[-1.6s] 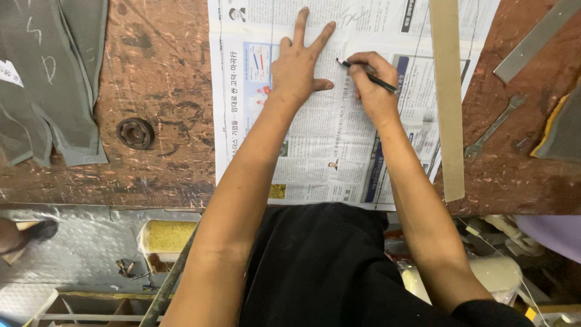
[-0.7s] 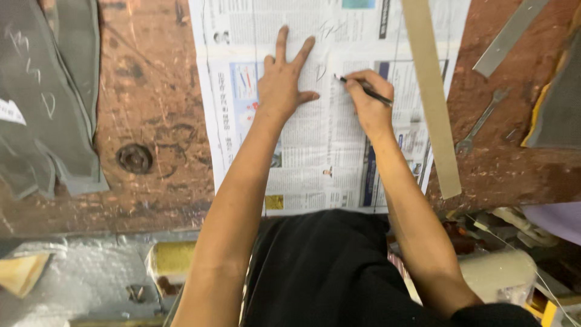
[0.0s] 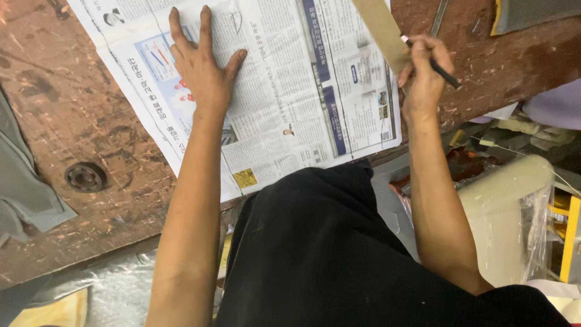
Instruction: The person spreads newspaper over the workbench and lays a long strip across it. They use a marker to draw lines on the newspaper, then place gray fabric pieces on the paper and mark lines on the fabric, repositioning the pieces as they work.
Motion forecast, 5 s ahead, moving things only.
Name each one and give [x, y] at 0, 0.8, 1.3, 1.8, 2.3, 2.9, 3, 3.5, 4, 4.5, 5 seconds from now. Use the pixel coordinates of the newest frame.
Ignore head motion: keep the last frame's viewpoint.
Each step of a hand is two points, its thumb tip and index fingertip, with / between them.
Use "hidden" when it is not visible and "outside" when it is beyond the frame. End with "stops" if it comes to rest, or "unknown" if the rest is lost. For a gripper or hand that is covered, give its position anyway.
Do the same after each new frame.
black marker pen: [432, 63] outside outside [280, 33] [221, 17] [172, 42] [154, 26] [150, 1] [158, 6] [194, 58] [194, 77]
long tan strip: [379, 25] outside stops
left hand: [242, 57]/[204, 9] [262, 62]/[231, 31] [268, 45]/outside [183, 40]/[153, 8] [180, 53]/[140, 18] [136, 50]/[116, 26] [136, 48]/[117, 24] [136, 48]/[119, 24] [135, 48]/[116, 24] [138, 51]/[121, 21] [148, 53]/[137, 31]
right hand: [413, 44]/[408, 40] outside outside [257, 21]/[255, 16] [204, 7]/[200, 1] [156, 35]/[151, 29] [140, 24]/[133, 13] [134, 5]/outside [144, 13]/[141, 7] [180, 57]/[170, 53] [171, 66]/[170, 69]

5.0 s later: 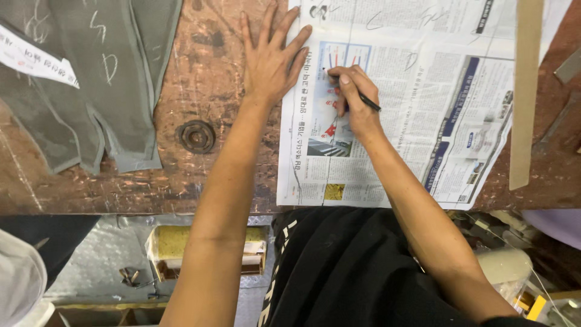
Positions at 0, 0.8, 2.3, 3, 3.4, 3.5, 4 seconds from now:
black marker pen: [354, 92] [347, 97] [508, 136] [546, 68] [508, 118] [506, 116] [509, 98]
long tan strip: [527, 59] [527, 59] [527, 59] outside outside stops
left hand: [306, 50]/[309, 28] [306, 51]/[311, 28] [304, 52]/[308, 23] [435, 125]/[438, 98] stops
right hand: [344, 76]/[330, 75] [334, 87]/[327, 80] [504, 122]/[506, 117] [541, 58]/[546, 52] [506, 101]/[495, 91] [502, 102]/[496, 91] [497, 88]/[497, 76]

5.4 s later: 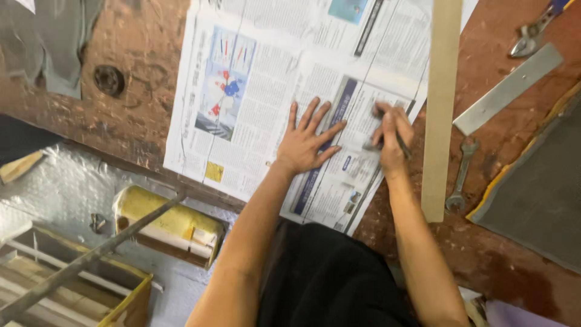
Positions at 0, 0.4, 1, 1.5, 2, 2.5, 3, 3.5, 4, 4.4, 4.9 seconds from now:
black marker pen: [395, 134] [394, 131] [398, 136] [394, 135] [394, 129] [399, 122] [401, 132] [406, 146] [383, 158] [384, 161] [397, 162]
left hand: [340, 150]/[344, 123] [341, 149]/[342, 118] [347, 146]/[365, 94] [347, 147]/[365, 88] [348, 146]/[365, 89] [347, 146]/[365, 88] [347, 148]/[364, 89] [348, 146]/[361, 97] [347, 162]/[358, 110] stops
right hand: [390, 114]/[378, 106] [380, 119]/[377, 111] [383, 125]/[379, 119] [378, 123]/[377, 115] [380, 117]/[380, 110] [383, 113]/[382, 108] [386, 120]/[385, 115] [389, 135]/[385, 130] [370, 147]/[368, 139] [369, 149]/[367, 145] [382, 150]/[379, 145]

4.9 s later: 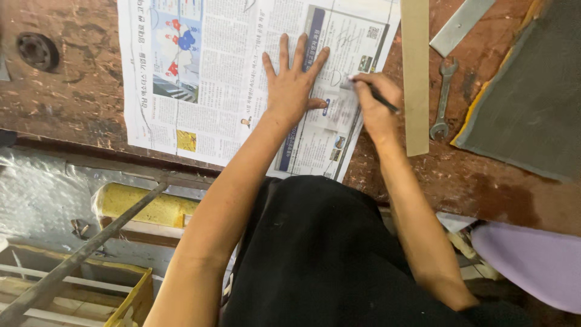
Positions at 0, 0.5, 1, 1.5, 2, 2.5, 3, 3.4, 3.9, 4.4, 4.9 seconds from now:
black marker pen: [375, 95] [365, 128] [363, 134] [365, 133] [364, 127] [386, 88] [373, 76] [375, 76] [373, 100] [451, 29] [421, 7]
long tan strip: [415, 45] [415, 45] [415, 45] [415, 45] [415, 45] [415, 45] [415, 45] [415, 45] [415, 45] [415, 45] outside
left hand: [324, 108]/[327, 48] [322, 115]/[322, 66] [317, 146]/[316, 102] [317, 146]/[316, 100] [317, 145]/[316, 100] [317, 147]/[316, 102] [317, 148]/[316, 103] [317, 149]/[316, 103] [316, 148]/[316, 104] [308, 154]/[301, 120] [273, 134]/[248, 109]
right hand: [358, 85]/[355, 81] [364, 111]/[345, 111] [367, 120]/[342, 118] [354, 118]/[342, 120] [353, 116]/[346, 109] [371, 77]/[367, 68] [357, 69]/[357, 61] [359, 67]/[358, 58] [359, 92]/[358, 85] [419, 38]/[426, 32] [395, 24]/[428, 7]

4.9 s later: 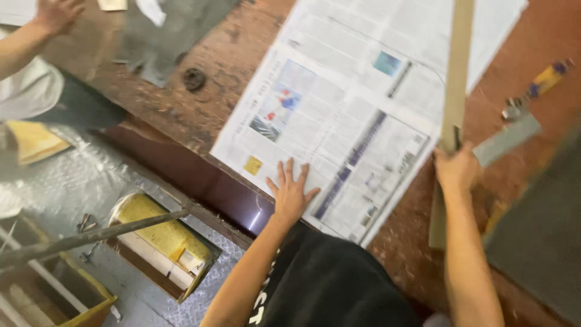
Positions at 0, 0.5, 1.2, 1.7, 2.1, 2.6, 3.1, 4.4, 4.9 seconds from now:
black marker pen: [457, 141] [468, 120] [418, 181] [419, 168] [412, 159] [465, 150] [518, 144] outside [421, 135]
long tan strip: [456, 95] [458, 61] [453, 83] [453, 83] [453, 83] [482, 94] [497, 118] outside [562, 18]
left hand: [319, 191]/[307, 165] [321, 189]/[306, 162] [311, 151]/[290, 126] [313, 155]/[288, 125] [309, 158]/[286, 127] [305, 160]/[280, 129] [338, 159]/[315, 122] [339, 169]/[324, 130] [336, 145]/[309, 101]
right hand: [436, 146]/[462, 143] [447, 130]/[463, 130] [405, 172]/[403, 167] [402, 161]/[404, 160] [398, 160]/[429, 149] [444, 150]/[478, 151] [494, 147]/[503, 146] outside [404, 141]/[433, 123]

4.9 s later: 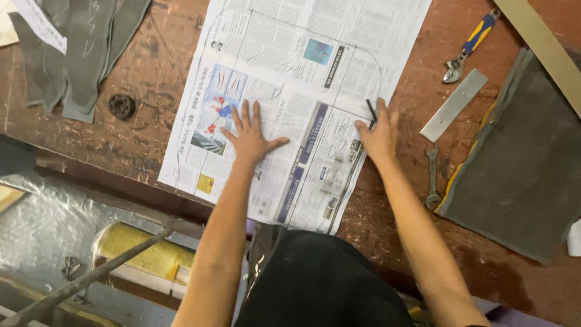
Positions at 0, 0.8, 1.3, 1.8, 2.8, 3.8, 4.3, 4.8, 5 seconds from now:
black marker pen: [371, 113] [384, 132] [355, 106] [404, 119] hidden hidden hidden hidden hidden
newspaper sheet: [292, 73] [306, 86] [307, 87] [304, 85] [191, 59] outside outside stops
round brass-colored metal weight: outside outside outside outside outside outside outside [236, 94] [288, 104]
left hand: [290, 141]/[252, 100] [303, 155]/[271, 128] [281, 156]/[269, 135] [217, 129]/[197, 108] [100, 48]/[88, 21] outside unknown
right hand: [357, 123]/[380, 98] [367, 137]/[389, 121] [341, 116]/[358, 96] [386, 110]/[406, 106] unknown

